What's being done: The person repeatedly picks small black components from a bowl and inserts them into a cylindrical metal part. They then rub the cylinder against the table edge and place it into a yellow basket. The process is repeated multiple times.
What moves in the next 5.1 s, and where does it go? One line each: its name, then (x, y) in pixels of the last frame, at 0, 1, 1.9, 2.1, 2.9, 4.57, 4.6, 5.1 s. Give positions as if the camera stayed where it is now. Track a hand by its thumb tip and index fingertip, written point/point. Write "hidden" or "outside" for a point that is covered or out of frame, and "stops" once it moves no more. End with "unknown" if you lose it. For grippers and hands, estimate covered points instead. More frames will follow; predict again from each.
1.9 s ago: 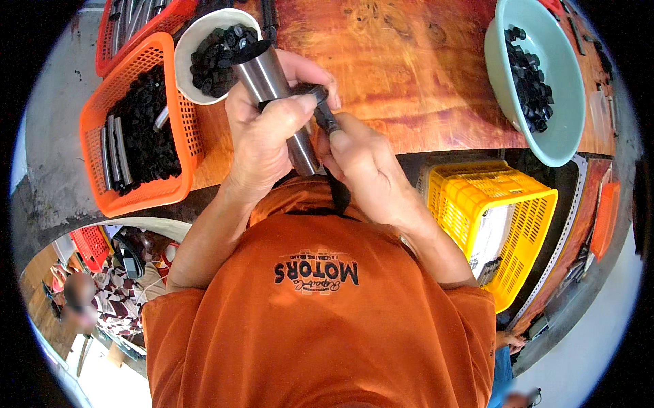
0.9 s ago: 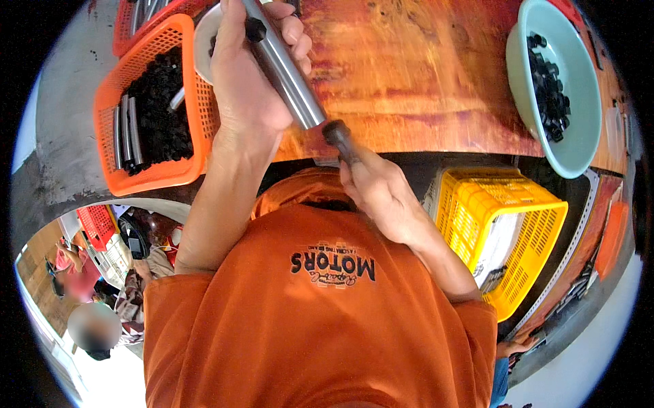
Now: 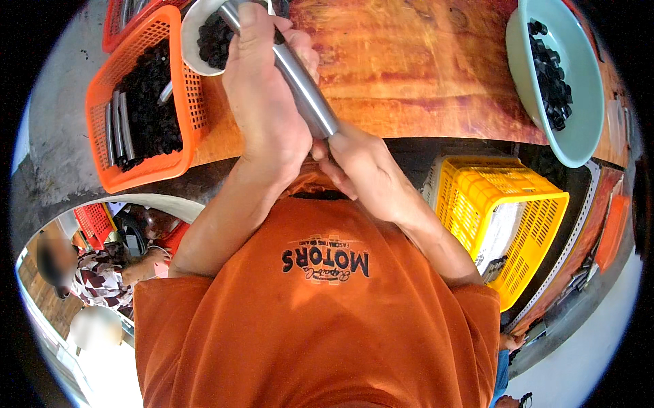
silver metal tube: (287, 67) (335, 58) (336, 27) (316, 47) (305, 45) (314, 35) (313, 35) (308, 37)
long black plastic insert: hidden (384, 134) (368, 109) (373, 128) (354, 115) hidden hidden hidden
left hand: (244, 11)/(287, 28) outside outside outside/(309, 18) outside/(291, 10) (230, 4)/(319, 13) (229, 4)/(318, 12) (230, 7)/(313, 16)
right hand: (330, 133)/(322, 154) (496, 166)/(463, 85) (456, 88)/(398, 42) (411, 91)/(389, 76) (333, 127)/(340, 122) (381, 118)/(355, 132) (382, 119)/(355, 134) (377, 118)/(359, 144)

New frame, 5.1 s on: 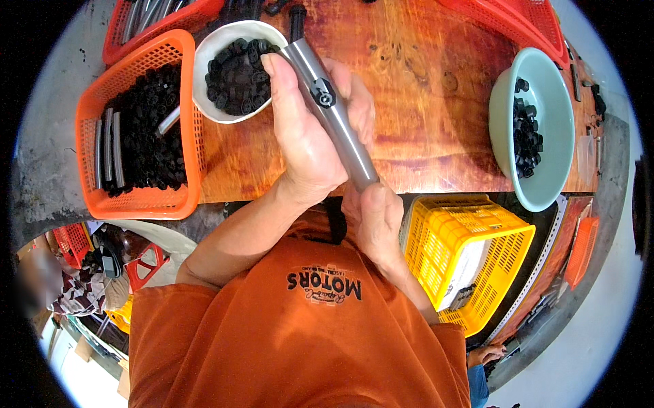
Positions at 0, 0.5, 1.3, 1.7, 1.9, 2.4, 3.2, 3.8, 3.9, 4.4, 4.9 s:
silver metal tube: (333, 115) (347, 121) (369, 137) (359, 128) (337, 164) (293, 183) (282, 176) (328, 170) (332, 173) (343, 179) (347, 182)
long black plastic insert: hidden (382, 195) (373, 196) (369, 197) (323, 228) (287, 242) (284, 238) (329, 235) (332, 237) (341, 243) (340, 248)
black oval button: hidden hidden hidden hidden hidden hidden hidden (340, 144) (343, 145) (355, 156) (359, 157)
left hand: (260, 64)/(340, 93) (287, 61)/(347, 86) (314, 71)/(385, 116) (333, 73)/(371, 99) (330, 112)/(359, 137) (283, 133)/(310, 157) (263, 128)/(297, 145) (314, 120)/(331, 131) (319, 121)/(336, 132) (338, 128)/(363, 140) (347, 129)/(366, 142)
right hand: (376, 186)/(353, 202) (482, 292)/(488, 206) (463, 304)/(494, 232) (455, 185)/(441, 139) (415, 137)/(415, 129) (244, 74)/(235, 71) (281, 126)/(286, 118) (347, 159)/(346, 136) (350, 161)/(350, 137) (355, 173)/(361, 152) (361, 184)/(370, 151)

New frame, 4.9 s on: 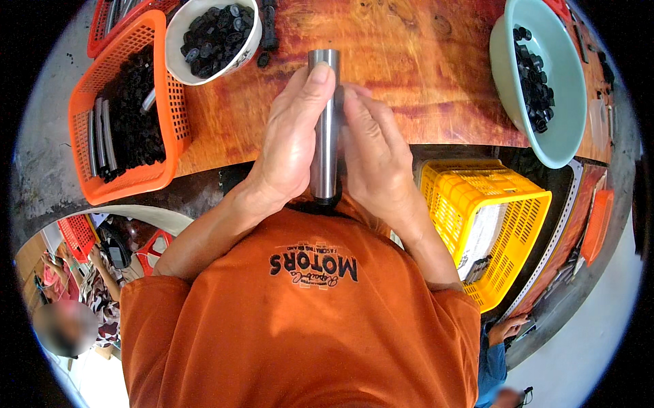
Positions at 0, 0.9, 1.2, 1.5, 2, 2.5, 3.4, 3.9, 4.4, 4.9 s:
silver metal tube: (326, 124) (328, 119) (320, 118) (319, 124) (314, 128) (368, 141) (375, 137) (369, 149) (367, 149) (364, 149)
black oval button: (339, 98) (341, 88) (332, 86) (333, 93) (358, 109) (377, 122) hidden hidden hidden hidden
left hand: (316, 64)/(346, 81) (311, 55)/(340, 70) (305, 55)/(338, 69) (308, 60)/(339, 76) (300, 70)/(328, 81) (369, 101)/(371, 107) (393, 94)/(383, 51) (408, 70)/(426, 44) (411, 68)/(419, 38) (418, 71)/(433, 44)
right hand: (347, 130)/(348, 88) (347, 106)/(348, 92) (345, 115)/(341, 86) (345, 126)/(337, 93) (317, 147)/(328, 98) (364, 165)/(372, 126) (379, 151)/(367, 166) (375, 150)/(361, 166) (373, 151)/(358, 165) (368, 153)/(358, 167)

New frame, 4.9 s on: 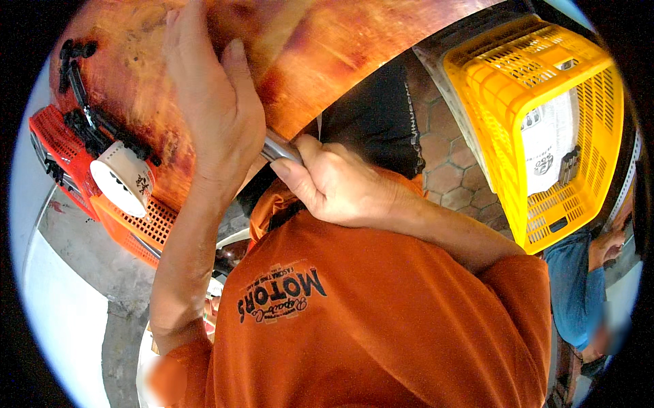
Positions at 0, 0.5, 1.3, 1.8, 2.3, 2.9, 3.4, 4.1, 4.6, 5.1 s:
silver metal tube: (285, 152) (282, 148) (277, 140) (247, 139) (210, 158) (204, 180) (202, 158) (214, 144) (218, 164) (215, 168)
black oval button: hidden hidden hidden (222, 123) (196, 148) (189, 169) hidden hidden (197, 152) (197, 151)
left hand: (232, 37)/outside (234, 34)/outside (231, 40)/outside (145, 134)/(140, 99) (192, 172)/(183, 143) (172, 188)/(180, 174) (173, 168)/(207, 170) (192, 155)/(221, 160) (184, 170)/(203, 156) (183, 165)/(197, 157)
right hand: (276, 169)/(302, 163) (276, 165)/(301, 171) (272, 157)/(303, 162) (265, 171)/(265, 138) (247, 177)/(230, 145) (246, 186)/(219, 166) (247, 164)/(210, 148) (266, 164)/(225, 157) (254, 195)/(252, 151) (238, 196)/(251, 162)

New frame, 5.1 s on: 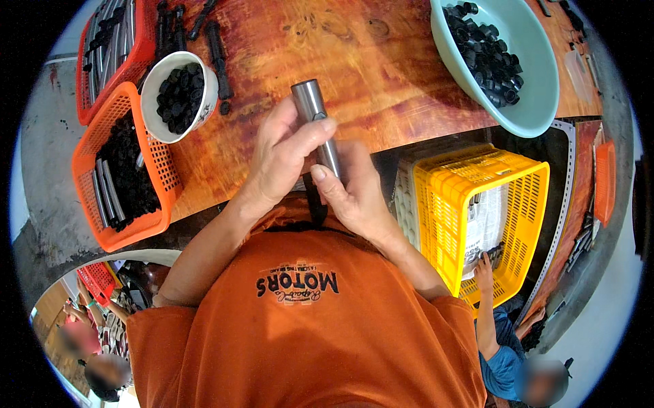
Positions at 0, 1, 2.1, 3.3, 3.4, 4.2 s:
silver metal tube: (322, 138) (346, 156) (318, 121) (286, 138) (284, 137) (298, 143)
black oval button: (320, 118) hidden hidden (294, 123) (292, 116) (323, 113)
black round end cap: hidden hidden hidden (471, 8) (471, 6) (333, 34)
left hand: (329, 115)/(322, 122) (318, 110)/(334, 126) (322, 90)/(332, 103) (285, 134)/(297, 104) (280, 126)/(298, 106) (251, 101)/(318, 113)
right hand: (315, 169)/(329, 154) (347, 166)/(338, 185) (332, 191)/(348, 163) (469, 10)/(469, 2) (469, 9)/(469, 3) (327, 41)/(342, 24)

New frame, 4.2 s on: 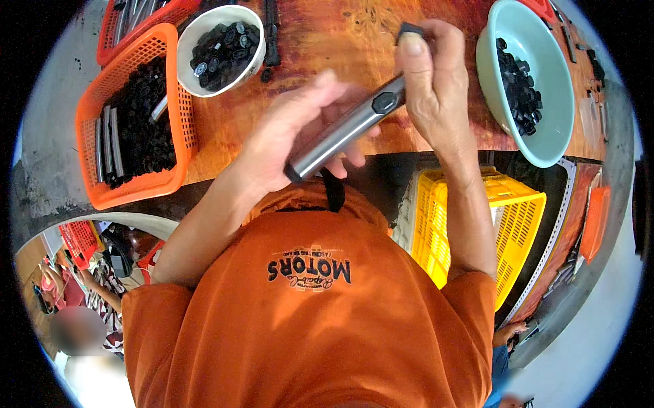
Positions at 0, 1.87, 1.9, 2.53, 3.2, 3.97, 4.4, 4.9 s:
silver metal tube: (353, 124) (349, 157) (350, 157) (347, 163) (344, 163) (372, 175) (385, 184) (353, 179)
long black plastic insert: (292, 173) hidden hidden hidden hidden hidden hidden (277, 209)
black oval button: (384, 102) (356, 167) (356, 167) (355, 158) (354, 159) (387, 167) (403, 195) (368, 170)
black round end cap: (411, 33) hidden hidden (417, 147) (420, 148) (466, 165) hidden hidden
left hand: (318, 70)/(373, 101) (301, 188)/(327, 138) (301, 190)/(326, 138) (308, 188)/(341, 149) (310, 188)/(331, 147) (336, 191)/(373, 167) (356, 204)/(389, 163) (347, 187)/(363, 193)
right hand: (408, 38)/(417, 26) (406, 153)/(414, 147) (406, 149)/(416, 151) (419, 185)/(422, 111) (406, 170)/(413, 126) (548, 259)/(406, 40) (540, 242)/(406, 50) (466, 181)/(375, 53)

